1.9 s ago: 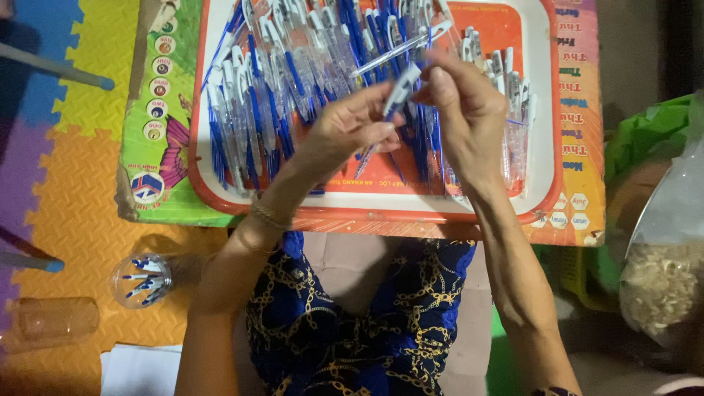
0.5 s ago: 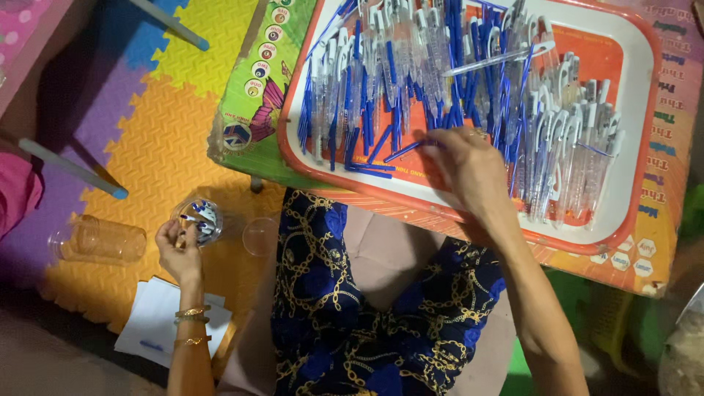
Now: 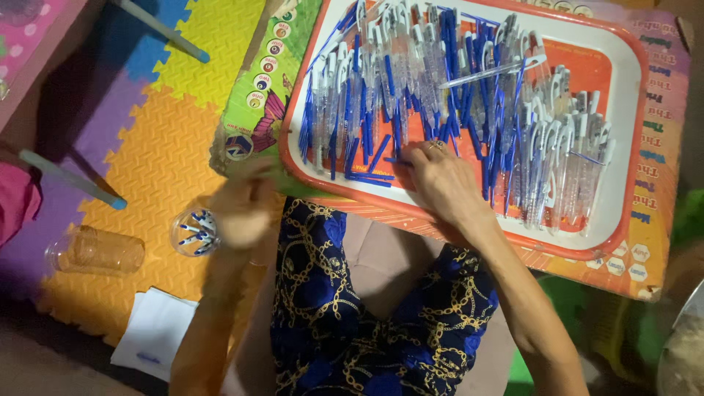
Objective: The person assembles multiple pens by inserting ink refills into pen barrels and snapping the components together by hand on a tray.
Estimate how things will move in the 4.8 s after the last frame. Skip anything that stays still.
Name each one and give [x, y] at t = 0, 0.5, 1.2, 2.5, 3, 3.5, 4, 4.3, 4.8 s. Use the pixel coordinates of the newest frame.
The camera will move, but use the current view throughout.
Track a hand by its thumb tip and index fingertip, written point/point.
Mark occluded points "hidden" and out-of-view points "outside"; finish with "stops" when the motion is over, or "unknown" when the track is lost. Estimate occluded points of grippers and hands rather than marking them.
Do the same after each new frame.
short blue plastic tube: [400, 162] [422, 148] [405, 155] hidden hidden hidden hidden hidden hidden
left hand: [274, 175]/[271, 163] [419, 152]/[423, 134] [411, 137]/[414, 127] [458, 179]/[455, 179] [438, 172]/[446, 160] [466, 171]/[472, 163] [446, 159]/[449, 146] [454, 168]/[459, 153] [455, 170]/[461, 158]
right hand: [407, 166]/[406, 158] [431, 160]/[430, 153] [451, 169]/[459, 163] [507, 175]/[504, 172] [504, 179]/[504, 174] [476, 168]/[479, 163] [470, 181]/[473, 167] [498, 151]/[498, 145] [501, 149]/[505, 140]

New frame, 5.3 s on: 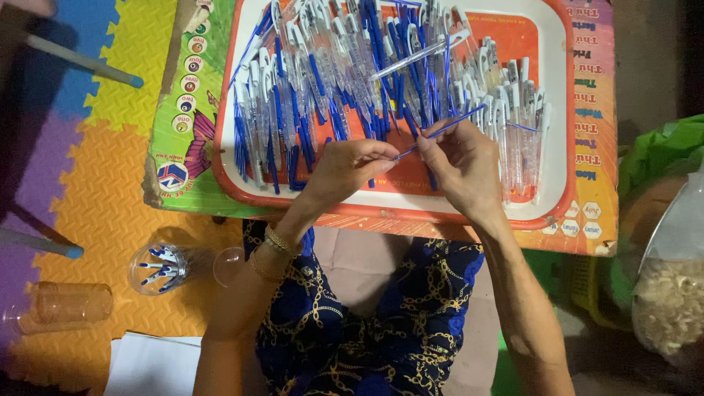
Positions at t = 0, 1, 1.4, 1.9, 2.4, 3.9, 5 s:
thin blue ink refill: [439, 132] [454, 133] [447, 135] [444, 137] [442, 140] [532, 54] hidden
clear pen barrel with white clip: hidden hidden hidden hidden hidden [434, 120] [339, 27]
left hand: [392, 165]/[398, 152] [377, 168]/[368, 140] [360, 160]/[362, 148] [330, 76]/[318, 60] [317, 74]/[301, 64] [426, 126]/[447, 116] [343, 37]/[351, 9]
right hand: [422, 138]/[426, 134] [436, 135]/[435, 137] [432, 137]/[432, 137] [427, 141]/[429, 141] [427, 144]/[427, 142] [490, 80]/[499, 60] [327, 168]/[327, 165]

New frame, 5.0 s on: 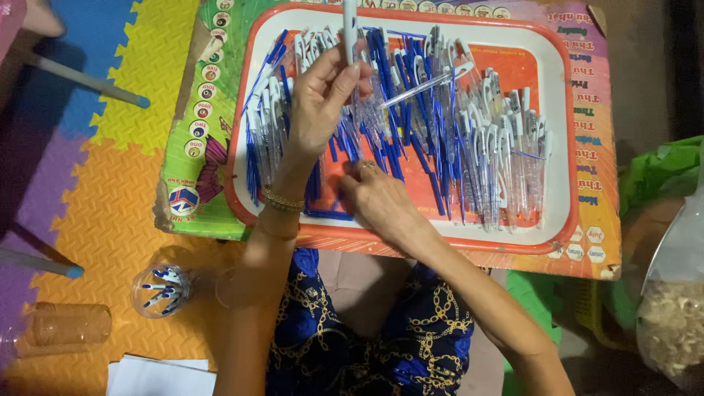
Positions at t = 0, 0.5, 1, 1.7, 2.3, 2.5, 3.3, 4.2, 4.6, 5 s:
clear pen barrel with white clip: [353, 61] [369, 68] [374, 84] [406, 128] [408, 132] [407, 133] [409, 138] [405, 129] [409, 106] [416, 115]
short blue plastic tube: hidden hidden [381, 168] [454, 131] [460, 107] [471, 101] [465, 94] [457, 74] [460, 38] [462, 59]
left hand: [357, 70]/[364, 44] [375, 85]/[381, 59] [382, 97]/[389, 65] [406, 144]/[422, 105] [409, 145]/[431, 117] [407, 144]/[430, 121] [408, 148]/[430, 129] [408, 142]/[424, 111] [414, 113]/[427, 95] [416, 125]/[433, 88]
right hand: [337, 191]/[337, 188] [358, 196]/[355, 188] [397, 188]/[387, 172] [452, 146]/[452, 131] [476, 98]/[482, 79] [505, 78]/[509, 66] [487, 72]/[500, 63] [482, 52]/[488, 35] [482, 25]/[470, 7] [470, 43]/[479, 31]

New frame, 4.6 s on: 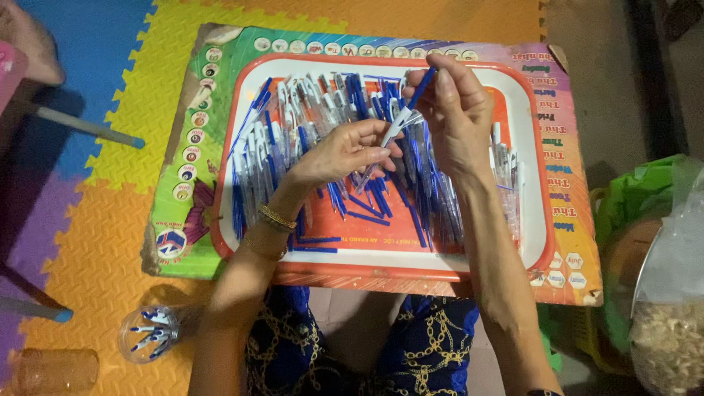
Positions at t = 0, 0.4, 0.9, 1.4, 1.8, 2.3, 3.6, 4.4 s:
clear pen barrel with white clip: [384, 145] [391, 152] [388, 149] [381, 142] [381, 148] [385, 147] [391, 155] [391, 161]
short blue plastic tube: [421, 88] [427, 104] [423, 97] [439, 73] [421, 109] [435, 103] [430, 113] [431, 113]
left hand: [388, 152]/[401, 135] [391, 162]/[406, 128] [391, 157]/[401, 124] [383, 151]/[394, 119] [386, 150]/[400, 121] [387, 152]/[404, 124] [393, 162]/[410, 143] [394, 168]/[411, 153]
right hand: [439, 77]/[428, 61] [432, 91]/[439, 80] [437, 87]/[434, 74] [442, 88]/[435, 74] [441, 89]/[455, 78] [452, 82]/[475, 68] [443, 83]/[450, 93] [441, 83]/[448, 92]

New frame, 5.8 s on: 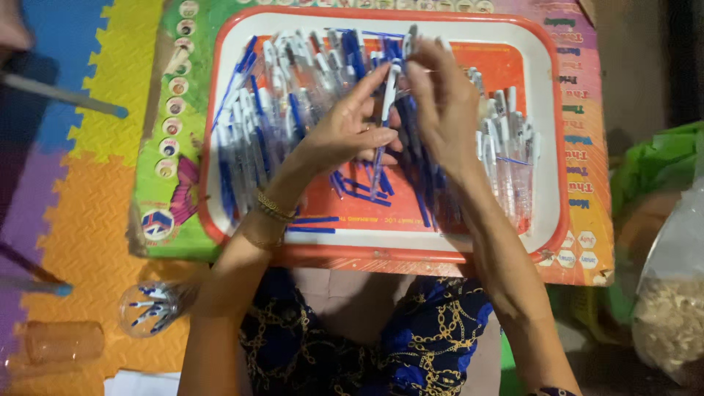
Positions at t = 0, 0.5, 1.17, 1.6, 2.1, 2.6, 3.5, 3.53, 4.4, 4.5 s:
clear pen barrel with white clip: [384, 123] [114, 252] [148, 309] hidden hidden hidden hidden hidden hidden hidden
clear pen barrel with white clip: hidden hidden hidden hidden hidden hidden [308, 41] [305, 39] [320, 105] [321, 96]
short blue plastic tube: hidden hidden hidden hidden hidden hidden [341, 158] [341, 157] [347, 182] [347, 184]
left hand: [394, 133]/[388, 63] [105, 239]/[61, 196] [124, 312]/[112, 315] [150, 226]/[133, 214] [318, 102]/[310, 97] [308, 100]/[308, 84] [328, 92]/[326, 61] [328, 90]/[325, 57] [338, 111]/[333, 76] [339, 107]/[335, 79]
right hand: [416, 66]/[413, 47] [364, 106]/[360, 103] [351, 133]/[352, 121] [347, 199]/[351, 184] [336, 183]/[342, 168] [337, 170]/[352, 164] [332, 163]/[349, 163] [333, 164]/[347, 161] [352, 207]/[371, 208] [358, 191]/[378, 206]

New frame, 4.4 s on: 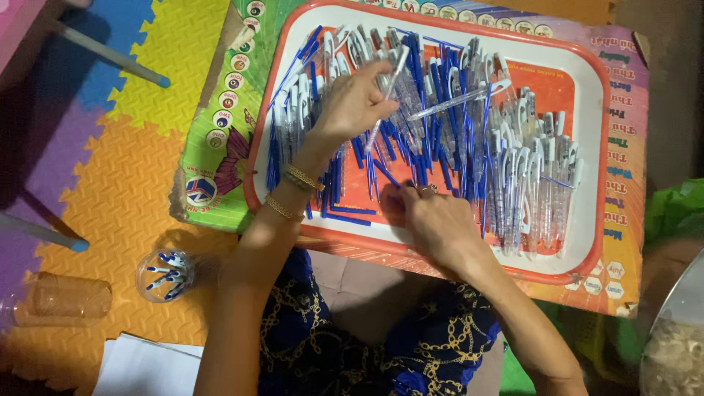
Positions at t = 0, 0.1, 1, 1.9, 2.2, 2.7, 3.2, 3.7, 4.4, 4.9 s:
short blue plastic tube: [389, 177] [392, 179] [377, 26] [414, 90] [419, 105] [414, 143] [402, 165] [397, 176] stops
left hand: [393, 107]/[393, 73] [395, 103]/[395, 75] [382, 52]/[385, 48] [409, 109]/[401, 110] [408, 128]/[408, 121] [400, 150]/[400, 143] [407, 164]/[401, 156] [443, 131]/[449, 126] [431, 127]/[440, 111] [431, 139]/[440, 129]
right hand: [393, 202]/[409, 206] [403, 187]/[418, 206] [366, 140]/[364, 143] [371, 173]/[374, 164] [373, 173]/[381, 171] [424, 163]/[420, 163] [451, 150]/[449, 151] [434, 147]/[449, 139] [453, 179]/[453, 169] [476, 125]/[483, 122]

